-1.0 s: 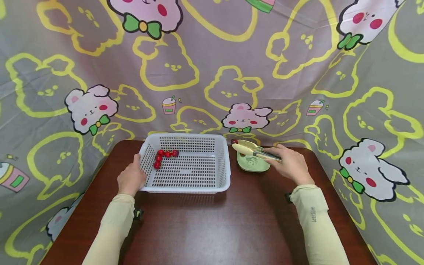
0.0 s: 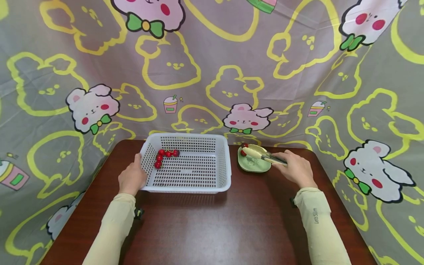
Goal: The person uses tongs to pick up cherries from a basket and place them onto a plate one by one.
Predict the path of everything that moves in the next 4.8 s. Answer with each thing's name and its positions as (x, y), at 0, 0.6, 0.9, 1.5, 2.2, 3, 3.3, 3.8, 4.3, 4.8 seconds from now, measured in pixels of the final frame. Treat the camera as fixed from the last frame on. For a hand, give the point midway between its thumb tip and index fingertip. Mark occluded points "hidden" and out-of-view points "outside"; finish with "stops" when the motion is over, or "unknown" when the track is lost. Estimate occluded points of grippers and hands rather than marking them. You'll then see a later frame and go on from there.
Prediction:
yellow-tipped metal tongs: (264, 155) (267, 158) (268, 160) (267, 161) (266, 162) (268, 156) (264, 151) (245, 152) (231, 151) (215, 152)
dark red cherry: (245, 146) (249, 148) (251, 151) (251, 153) stops
right hand: (273, 160) (277, 163) (278, 165) (276, 166) (275, 167) (278, 162) (275, 158) (256, 156) (243, 155) (224, 154)

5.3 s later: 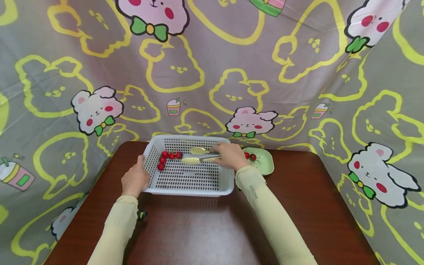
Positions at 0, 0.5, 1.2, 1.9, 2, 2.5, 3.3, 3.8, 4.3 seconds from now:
yellow-tipped metal tongs: (203, 156) (201, 159) (191, 158) (194, 156) (195, 156) (196, 154) (204, 150) (209, 150) (213, 151)
red cherry: (179, 155) (179, 155) (179, 155) (180, 154) (180, 154) (181, 153) (186, 147) (190, 146) (194, 146)
right hand: (210, 157) (207, 158) (198, 157) (200, 156) (200, 156) (203, 154) (211, 151) (216, 152) (221, 152)

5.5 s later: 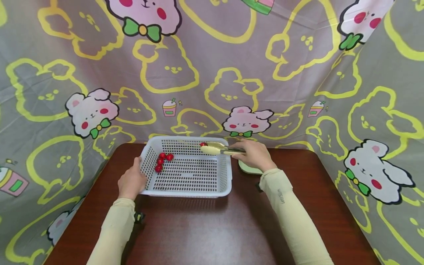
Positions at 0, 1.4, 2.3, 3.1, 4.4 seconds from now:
yellow-tipped metal tongs: (223, 150) (237, 151) (244, 153) (259, 153) (271, 156)
red cherry: (203, 145) (216, 144) (223, 146) (239, 144) (254, 147)
right hand: (231, 152) (245, 153) (252, 157) (269, 157) (281, 162)

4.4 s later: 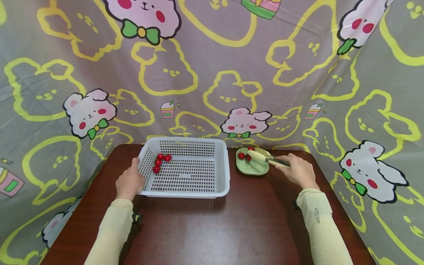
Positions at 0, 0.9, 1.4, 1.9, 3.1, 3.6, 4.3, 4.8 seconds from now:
yellow-tipped metal tongs: (268, 158) (268, 160) (269, 161) (268, 161) (238, 151) (218, 154) (191, 156) (183, 158)
right hand: (277, 163) (277, 166) (277, 166) (277, 167) (248, 155) (228, 156) (199, 157) (190, 158)

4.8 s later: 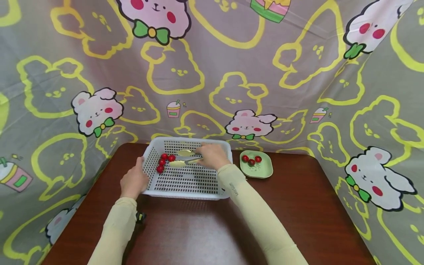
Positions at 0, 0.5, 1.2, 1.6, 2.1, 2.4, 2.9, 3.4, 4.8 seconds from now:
yellow-tipped metal tongs: (187, 158) (183, 159) (185, 159) (186, 159) (189, 158) (193, 157) (197, 156) (203, 155) (214, 159)
red cherry: (172, 158) (172, 158) (171, 159) (173, 158) (175, 157) (177, 157) (179, 155) (183, 150) (193, 152)
right hand: (195, 159) (191, 159) (191, 159) (192, 158) (196, 158) (200, 158) (204, 158) (211, 157) (223, 163)

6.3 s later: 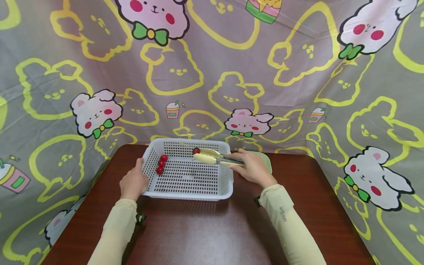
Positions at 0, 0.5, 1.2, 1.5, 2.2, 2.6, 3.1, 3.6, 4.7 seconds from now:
yellow-tipped metal tongs: (218, 158) (227, 157) (238, 155) (245, 156) (255, 156) (259, 157) (260, 159) (265, 160) (266, 169)
red cherry: (196, 151) (205, 148) (216, 145) (223, 145) (232, 144) (236, 146) (240, 147) (243, 149) (249, 160)
right hand: (227, 162) (237, 161) (248, 161) (254, 162) (265, 162) (268, 163) (270, 165) (274, 167) (275, 174)

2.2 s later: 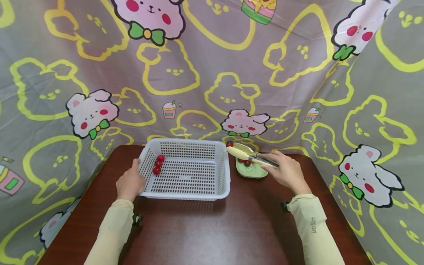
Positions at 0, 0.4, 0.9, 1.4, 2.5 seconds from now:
yellow-tipped metal tongs: (252, 156) (255, 157) (257, 159) (261, 160) (262, 168)
red cherry: (229, 144) (233, 146) (236, 148) (240, 149) (246, 160)
right hand: (262, 162) (264, 163) (267, 165) (270, 167) (272, 173)

